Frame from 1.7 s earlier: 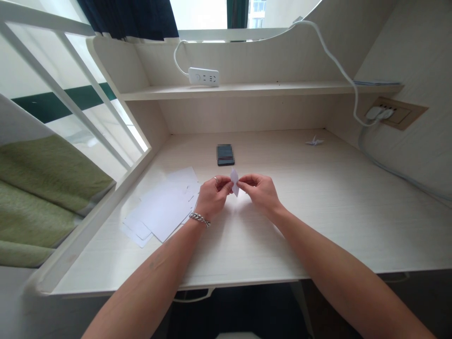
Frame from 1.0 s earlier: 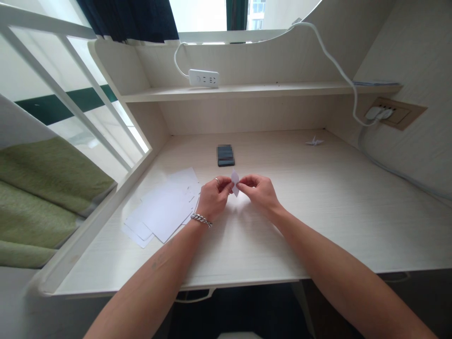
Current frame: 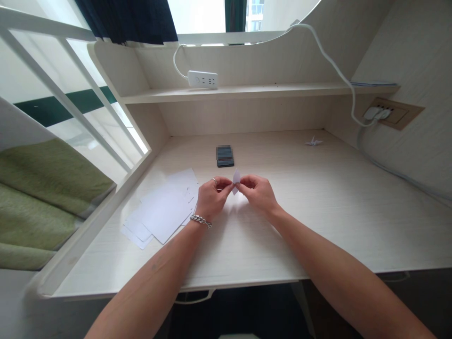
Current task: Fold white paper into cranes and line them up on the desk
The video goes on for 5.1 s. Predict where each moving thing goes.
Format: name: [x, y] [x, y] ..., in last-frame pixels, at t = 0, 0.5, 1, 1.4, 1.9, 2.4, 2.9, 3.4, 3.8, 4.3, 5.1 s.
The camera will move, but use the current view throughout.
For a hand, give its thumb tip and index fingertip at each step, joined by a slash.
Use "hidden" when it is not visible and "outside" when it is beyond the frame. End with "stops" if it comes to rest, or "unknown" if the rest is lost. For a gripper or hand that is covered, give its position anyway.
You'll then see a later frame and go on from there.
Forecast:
left hand: [236, 185]/[232, 185] [236, 186]/[235, 185] [236, 184]/[236, 181] [235, 184]/[235, 184] [235, 186]/[237, 184] [236, 191]/[245, 183] [239, 185]/[235, 182] [237, 185]/[237, 183] [237, 184]/[236, 183] [237, 184]/[234, 182] [238, 185]/[237, 189]

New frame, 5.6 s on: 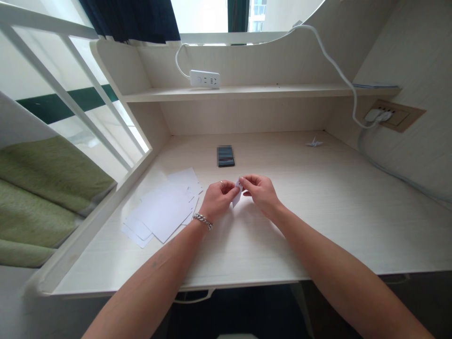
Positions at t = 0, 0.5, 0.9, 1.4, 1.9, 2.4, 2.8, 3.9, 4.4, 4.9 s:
left hand: [241, 187]/[239, 191] [243, 188]/[239, 192] [242, 190]/[238, 192] [243, 192]/[239, 195] [241, 192]/[239, 195] [239, 187]/[234, 186] [239, 189]/[232, 181] [238, 186]/[233, 183] [239, 189]/[235, 186] [237, 191]/[236, 187]
right hand: [238, 178]/[239, 183] [236, 185]/[241, 181] [238, 183]/[243, 180] [240, 182]/[245, 179] [238, 184]/[240, 179] [239, 180]/[243, 177] [235, 188]/[236, 192] [237, 185]/[239, 181] stops

